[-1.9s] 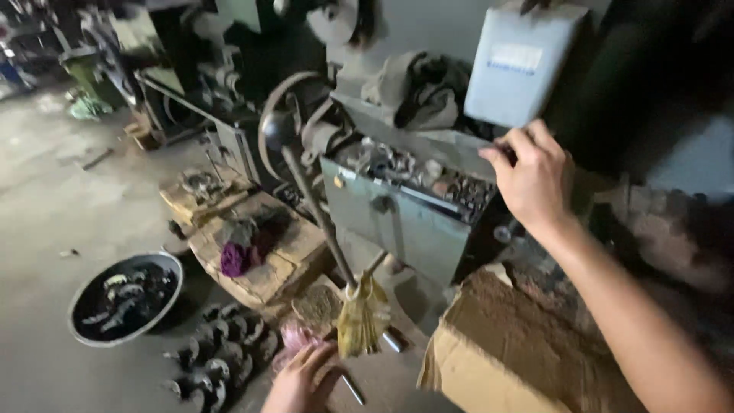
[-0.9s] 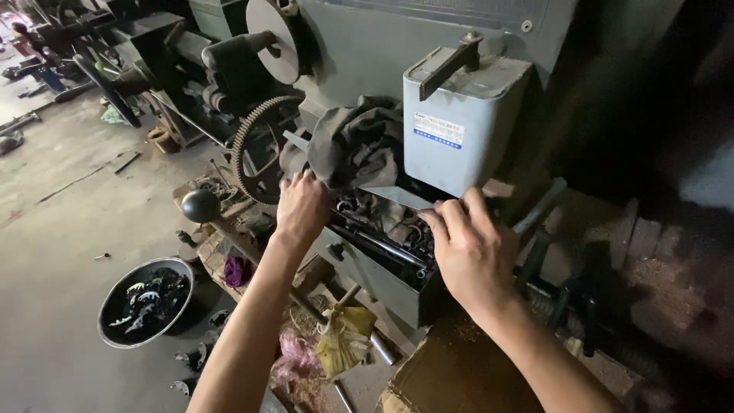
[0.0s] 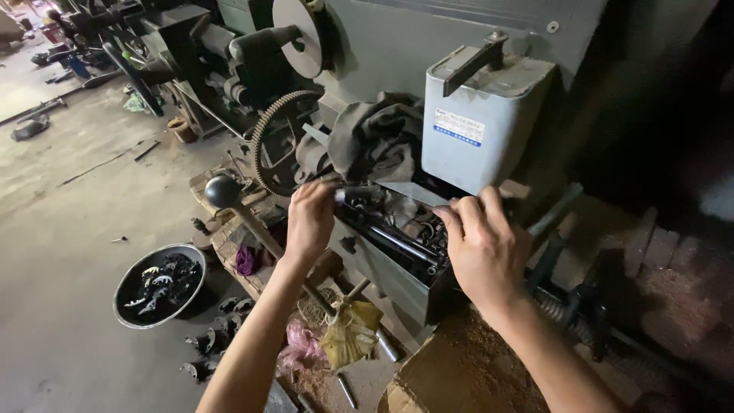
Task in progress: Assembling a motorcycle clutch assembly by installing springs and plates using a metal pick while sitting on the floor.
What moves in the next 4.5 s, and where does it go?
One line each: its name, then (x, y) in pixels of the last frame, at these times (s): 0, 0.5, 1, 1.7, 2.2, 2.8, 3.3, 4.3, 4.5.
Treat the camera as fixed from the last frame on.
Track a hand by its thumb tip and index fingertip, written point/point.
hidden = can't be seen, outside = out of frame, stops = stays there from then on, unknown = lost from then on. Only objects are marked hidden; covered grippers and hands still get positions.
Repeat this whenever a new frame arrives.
small grimy clear plastic parts bag: (353, 196) (319, 240) outside outside outside outside outside outside outside
left hand: (336, 191)/(345, 183) (291, 228)/(295, 219) outside outside outside outside outside outside outside
right hand: (433, 210)/(453, 214) (439, 211)/(457, 215) (427, 259)/(439, 257) outside outside outside outside outside outside

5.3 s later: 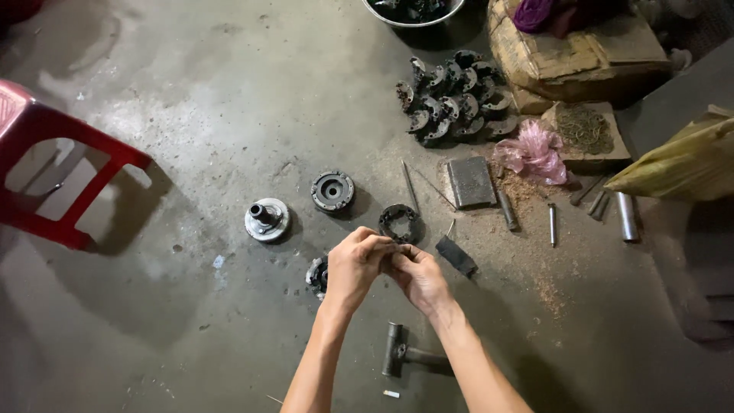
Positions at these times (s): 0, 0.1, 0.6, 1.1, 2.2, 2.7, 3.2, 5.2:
small grimy clear plastic parts bag: (391, 251) (392, 249) (388, 257) (391, 249) (362, 259) (435, 228) (508, 196) hidden
left hand: (386, 247)/(390, 244) (385, 249)/(388, 243) (389, 250)/(384, 252) (386, 273)/(375, 260) (374, 270)/(371, 265) unknown
right hand: (391, 257)/(393, 248) (396, 257)/(396, 244) (389, 258)/(386, 248) (407, 248)/(412, 240) (404, 258)/(400, 250) outside outside (334, 255)/(320, 237)

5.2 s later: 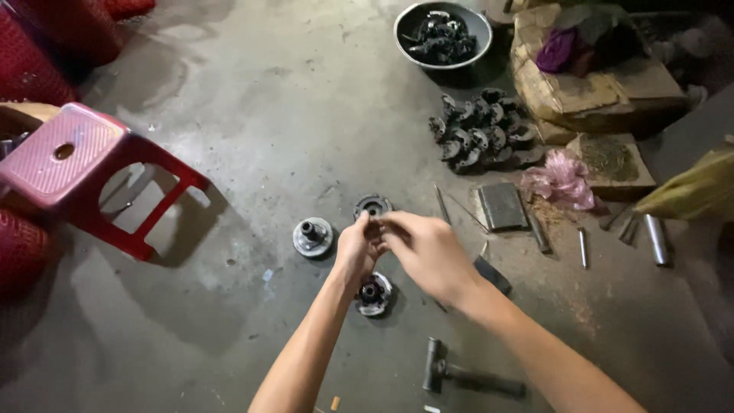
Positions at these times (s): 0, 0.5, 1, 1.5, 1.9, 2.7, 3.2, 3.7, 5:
metal pliers: (427, 274) (427, 274) (427, 274) (427, 274) (427, 274) (427, 274) (407, 260) (371, 265) (392, 279)
silver clutch plate with black hub: (372, 294) (372, 294) (372, 294) (372, 294) (372, 294) (372, 294) (372, 294) (355, 278) (359, 280)
left hand: (364, 211)/(374, 221) (315, 222)/(325, 233) (317, 219)/(322, 229) (316, 215)/(327, 227) (310, 197)/(356, 210) (414, 217)/(410, 208) (345, 243)/(349, 235) (349, 261)/(345, 258) (346, 264)/(348, 261)

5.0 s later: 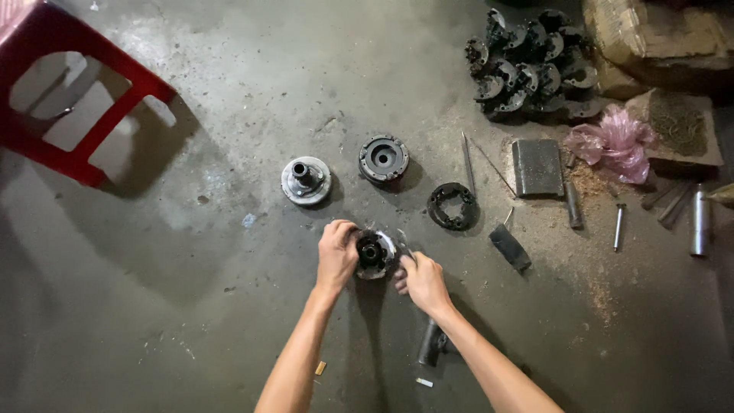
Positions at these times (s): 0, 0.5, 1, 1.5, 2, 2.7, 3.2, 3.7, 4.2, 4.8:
metal pliers: (407, 252) (419, 229) (392, 261) (394, 259) (396, 260) (410, 278) (411, 269) (407, 262) (387, 235) (417, 244)
left hand: (358, 234)/(361, 231) (353, 279)/(352, 277) (375, 273)/(375, 274) (374, 272)/(374, 273) (378, 277)/(380, 274) (380, 233)/(377, 235) (380, 240)/(378, 238) (382, 239)/(381, 233) (349, 225)/(351, 221) (381, 237)/(378, 236)
right hand: (402, 261)/(398, 269) (411, 240)/(410, 236) (382, 273)/(385, 279) (389, 266)/(392, 278) (383, 271)/(389, 280) (413, 285)/(409, 283) (415, 261)/(409, 263) (411, 251)/(408, 259) (393, 244)/(396, 252) (420, 249)/(412, 258)

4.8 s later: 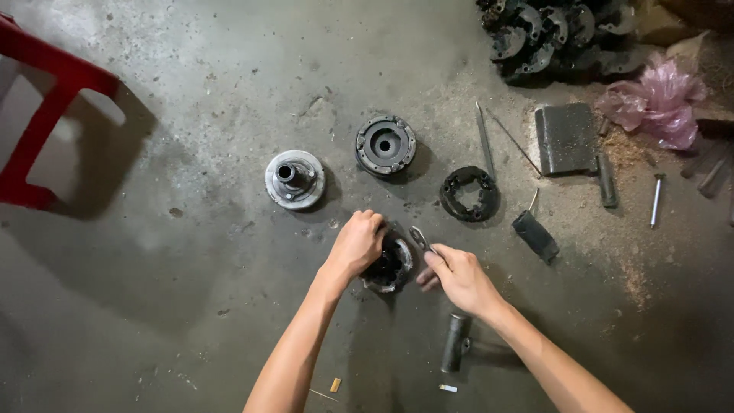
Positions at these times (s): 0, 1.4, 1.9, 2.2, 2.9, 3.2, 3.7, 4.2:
metal pliers: (427, 247) (405, 256) (404, 254) (405, 250) (404, 261) (397, 261) (401, 256) (400, 255)
left hand: (383, 234)/(378, 233) (387, 239)/(381, 238) (389, 236)/(383, 236) (389, 236)/(383, 238) (378, 250)/(377, 237) (377, 253)/(379, 240) (381, 247)/(381, 243) (385, 244)/(384, 244)
right hand: (431, 252)/(421, 260) (407, 242)/(411, 257) (409, 240)/(413, 254) (410, 239)/(415, 255) (411, 244)/(414, 258) stops

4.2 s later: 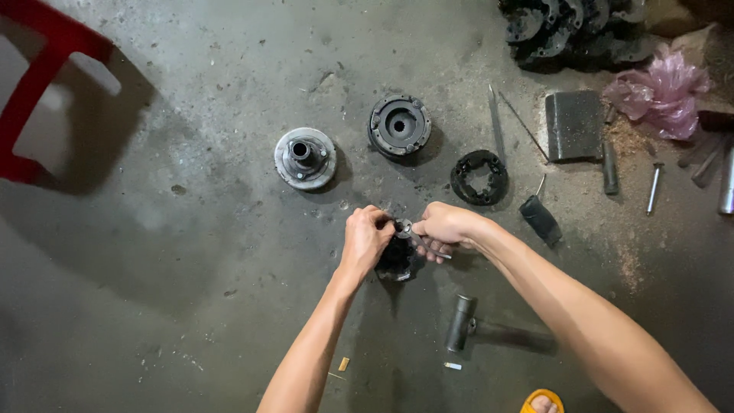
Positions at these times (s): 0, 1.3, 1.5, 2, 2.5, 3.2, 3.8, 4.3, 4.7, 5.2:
metal pliers: (416, 237) (431, 243) (430, 193) (419, 198) (442, 226) (539, 275) stops
silver clutch plate with black hub: (396, 252) (399, 252) (399, 253) (397, 249) (403, 245) (382, 222) stops
black clutch shoe ring: (478, 178) (478, 178) (478, 178) (478, 178) (478, 178) (460, 174) (417, 231) (424, 255) (422, 255) (437, 289)
left hand: (394, 225)/(392, 226) (401, 275)/(377, 227) (402, 274)/(377, 226) (398, 272)/(376, 224) (398, 269)/(376, 219) (397, 248)/(387, 214) (400, 243)/(397, 229) (401, 263)/(412, 249) (400, 271)/(409, 257) (415, 277)/(430, 273)
right hand: (416, 227)/(422, 243) (418, 214)/(420, 228) (416, 197)/(412, 203) (409, 200)/(412, 210) (429, 217)/(433, 225) (447, 198)/(467, 142) (428, 240)/(442, 198) (439, 257)/(434, 242) (437, 255)/(431, 241) (449, 275)/(430, 265)

